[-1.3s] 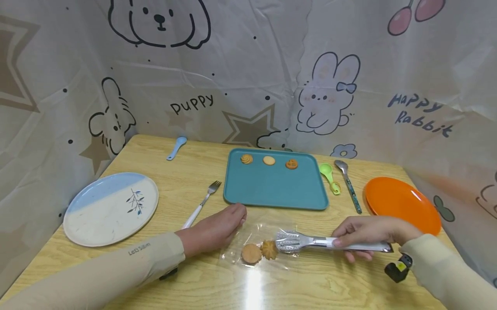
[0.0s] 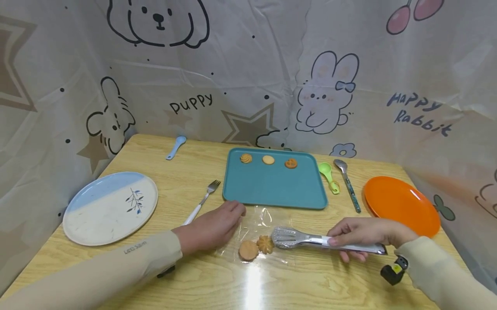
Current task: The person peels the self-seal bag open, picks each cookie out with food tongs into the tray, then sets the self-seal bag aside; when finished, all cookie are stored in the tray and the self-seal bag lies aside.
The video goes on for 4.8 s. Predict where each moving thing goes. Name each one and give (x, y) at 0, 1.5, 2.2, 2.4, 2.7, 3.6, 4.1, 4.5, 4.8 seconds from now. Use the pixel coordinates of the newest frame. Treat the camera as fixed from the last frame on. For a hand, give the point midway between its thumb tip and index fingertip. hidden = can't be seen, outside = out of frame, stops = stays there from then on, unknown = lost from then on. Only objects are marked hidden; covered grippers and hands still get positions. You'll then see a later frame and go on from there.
metal food tongs with white grip: (322, 241) (320, 237) (359, 235) (369, 218) (324, 191) (289, 186) (345, 201) (354, 229) (331, 232)
clear self-seal bag: (259, 234) (269, 229) stops
flower-shaped ridged cookie: (265, 245) (270, 236) (303, 228) (313, 205) (280, 175) (247, 178) stops
right hand: (330, 245) (330, 243) (366, 239) (371, 223) (327, 197) (292, 190) (348, 207) (359, 233) (338, 236)

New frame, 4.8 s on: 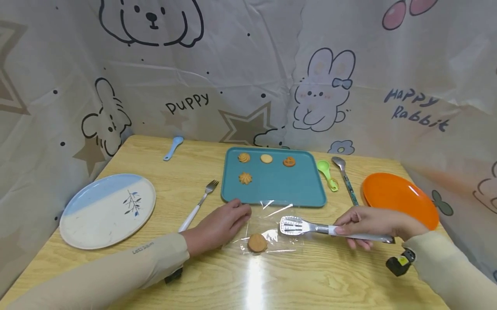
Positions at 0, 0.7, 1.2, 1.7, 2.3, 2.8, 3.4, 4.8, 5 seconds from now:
metal food tongs with white grip: (329, 230) (310, 233) (306, 234) (329, 231) (354, 197) (311, 181) (300, 185) (342, 230) (331, 232)
flat round brown cookie: (257, 243) (257, 243) (255, 242) (274, 233) (300, 185) (270, 169) (267, 175) stops
right hand: (336, 234) (319, 237) (316, 238) (338, 235) (357, 205) (312, 189) (309, 195) (350, 233) (339, 235)

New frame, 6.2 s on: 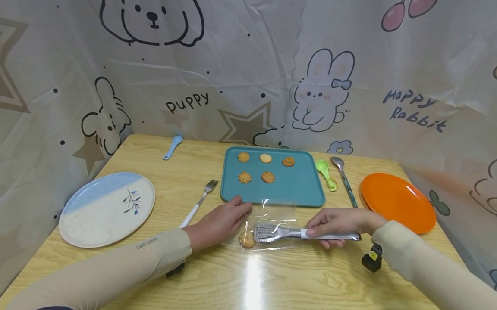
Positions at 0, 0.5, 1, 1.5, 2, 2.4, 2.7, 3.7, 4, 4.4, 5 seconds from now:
metal food tongs with white grip: (301, 233) (301, 236) (315, 236) (313, 232) (305, 230) (301, 234) (297, 234) (293, 233) (290, 234) (308, 233) (356, 212)
round golden swirl cookie: (247, 239) (246, 242) (260, 238) (258, 232) (251, 236) (246, 239) (243, 239) (240, 237) (240, 238) (255, 232) (308, 192)
right hand: (309, 236) (312, 239) (324, 240) (321, 237) (314, 235) (311, 237) (306, 236) (302, 237) (300, 237) (317, 237) (358, 217)

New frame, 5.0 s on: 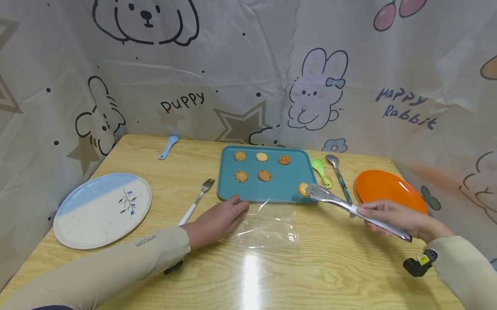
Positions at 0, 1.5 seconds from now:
round golden swirl cookie: (304, 189) (290, 183)

